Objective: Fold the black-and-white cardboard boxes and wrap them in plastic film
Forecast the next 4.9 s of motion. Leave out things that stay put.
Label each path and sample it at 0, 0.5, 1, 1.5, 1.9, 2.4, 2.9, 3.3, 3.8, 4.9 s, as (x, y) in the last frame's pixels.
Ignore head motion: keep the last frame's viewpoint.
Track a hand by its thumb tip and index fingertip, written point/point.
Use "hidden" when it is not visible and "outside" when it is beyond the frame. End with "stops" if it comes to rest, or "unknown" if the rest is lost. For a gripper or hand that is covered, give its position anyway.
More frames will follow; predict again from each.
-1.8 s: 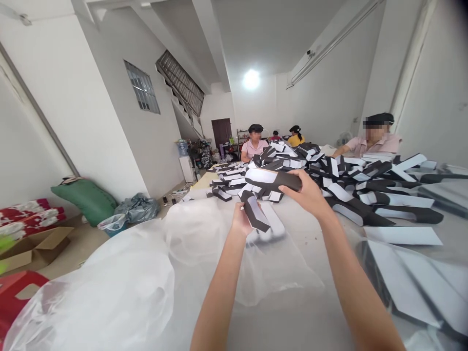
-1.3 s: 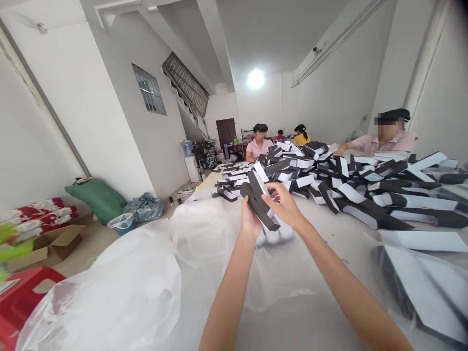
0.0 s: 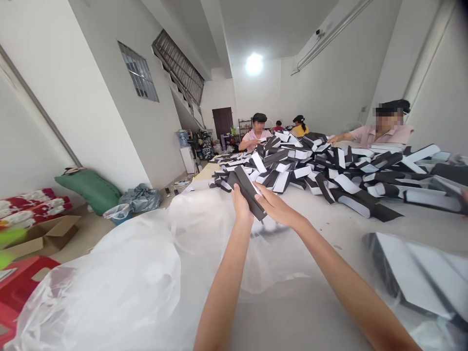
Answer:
stack of flat black-and-white cardboard boxes: (248, 192) (247, 193) (257, 170) (289, 188) (292, 198) (302, 266) (256, 237) (259, 233) (244, 236) (270, 219)
clear plastic bag of stacked boxes: (268, 229) (268, 229) (268, 229) (268, 229) (268, 229) (271, 219) (268, 213) (266, 219) (265, 219) (268, 214)
left hand: (236, 185)/(243, 183) (235, 184)/(245, 182) (254, 176)/(250, 169) (278, 294)/(277, 256) (258, 283)/(258, 255) (246, 239)/(251, 239) (247, 209)/(246, 215) (243, 207)/(243, 214) (240, 209)/(241, 215) (252, 219)/(249, 228)
right hand: (257, 196)/(253, 182) (256, 197)/(251, 183) (268, 193)/(266, 167) (312, 174)/(305, 173) (313, 179)/(307, 183) (307, 225)/(302, 228) (259, 223)/(263, 221) (241, 258)/(243, 243) (248, 248)/(244, 236) (279, 213)/(285, 219)

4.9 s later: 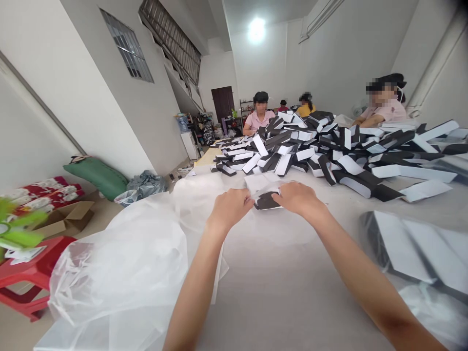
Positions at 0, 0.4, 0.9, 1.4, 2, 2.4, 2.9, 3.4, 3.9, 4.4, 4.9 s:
stack of flat black-and-white cardboard boxes: (268, 200) (264, 209) (259, 223) hidden hidden hidden hidden hidden hidden hidden hidden
left hand: (250, 199)/(247, 208) (256, 203)/(251, 211) (252, 216)/(249, 221) (255, 222)/(251, 220) (264, 195)/(262, 190) (262, 218)/(260, 215) (262, 232)/(259, 222) (263, 213)/(258, 204) (245, 243)/(245, 251) (232, 254)/(236, 255) (242, 251)/(236, 241)
right hand: (276, 193)/(282, 199) (262, 204)/(265, 206) (250, 220)/(249, 215) unknown

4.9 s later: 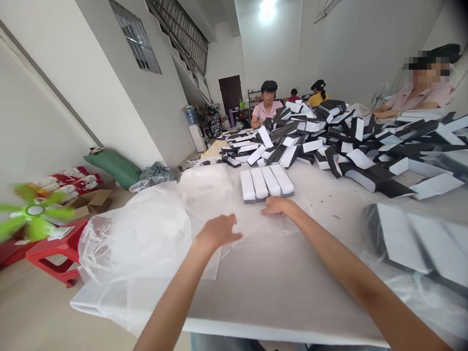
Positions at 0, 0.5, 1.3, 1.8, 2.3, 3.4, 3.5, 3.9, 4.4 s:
left hand: (240, 235)/(236, 226) (262, 208)/(267, 206) (261, 225)/(258, 212) (234, 175)/(231, 176) (236, 166)/(232, 166) (255, 207)/(259, 201) (253, 205)/(257, 201) (262, 204)/(262, 202) (259, 233)/(261, 213)
right hand: (262, 214)/(268, 211) (263, 217)/(269, 213) (253, 207)/(255, 211) (246, 211)/(252, 211) (242, 215)/(251, 210) (271, 197)/(270, 199) (274, 196)/(271, 200) (266, 223)/(265, 207) (285, 238)/(281, 222)

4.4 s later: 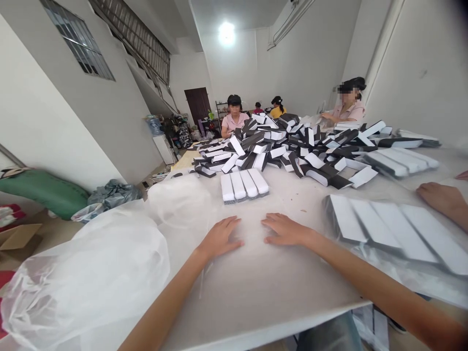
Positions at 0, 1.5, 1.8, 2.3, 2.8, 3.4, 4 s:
clear plastic bag of stacked boxes: (244, 188) (248, 191) (248, 192) (249, 193) (248, 193) (247, 195) (249, 198)
left hand: (242, 239)/(242, 220) (214, 223)/(212, 232) (214, 226)/(213, 231) (215, 224)/(214, 227) (227, 233)/(231, 231) (219, 223)/(219, 228) (218, 226)/(217, 230)
right hand: (266, 240)/(261, 226) (286, 212)/(289, 219) (287, 216)/(289, 220) (289, 215)/(290, 219) (276, 227)/(272, 227) (281, 215)/(281, 217) (283, 216)/(283, 217)

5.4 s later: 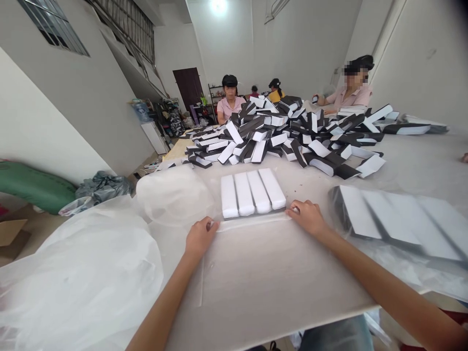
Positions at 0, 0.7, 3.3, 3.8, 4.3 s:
empty clear plastic bag: hidden hidden (175, 200) (193, 206) (203, 208)
left hand: (217, 222)/(213, 231) (215, 224)/(213, 231) (173, 198)/(178, 198) (189, 180)/(193, 179) (207, 197)/(208, 192)
right hand: (288, 209)/(292, 214) (270, 215)/(266, 218) unknown

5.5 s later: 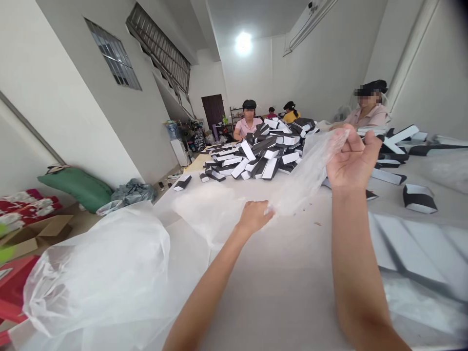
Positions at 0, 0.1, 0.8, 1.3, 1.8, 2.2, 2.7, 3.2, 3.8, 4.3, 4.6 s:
empty clear plastic bag: (303, 175) (302, 165) (268, 152) (263, 166) (261, 181) (260, 179) (259, 189) (255, 196) (263, 183) (248, 194) (253, 190)
left hand: (275, 212)/(272, 209) (270, 196)/(269, 203) (241, 181)/(247, 185) (241, 182)/(244, 186) (251, 187)/(247, 175) (236, 171)/(233, 182) (255, 192)/(244, 200) (243, 180)/(237, 193) (230, 186)/(223, 188) (215, 168)/(210, 184) (218, 160)/(222, 178)
right hand: (369, 132)/(348, 128) (373, 133)/(354, 124) (275, 173)/(280, 177) (292, 161)/(294, 171) (270, 176)/(270, 175) (278, 174)/(276, 163) (267, 173)/(264, 165) (260, 177)/(262, 181) (303, 155)/(311, 165) (298, 185)/(287, 169) (285, 198)/(290, 197)

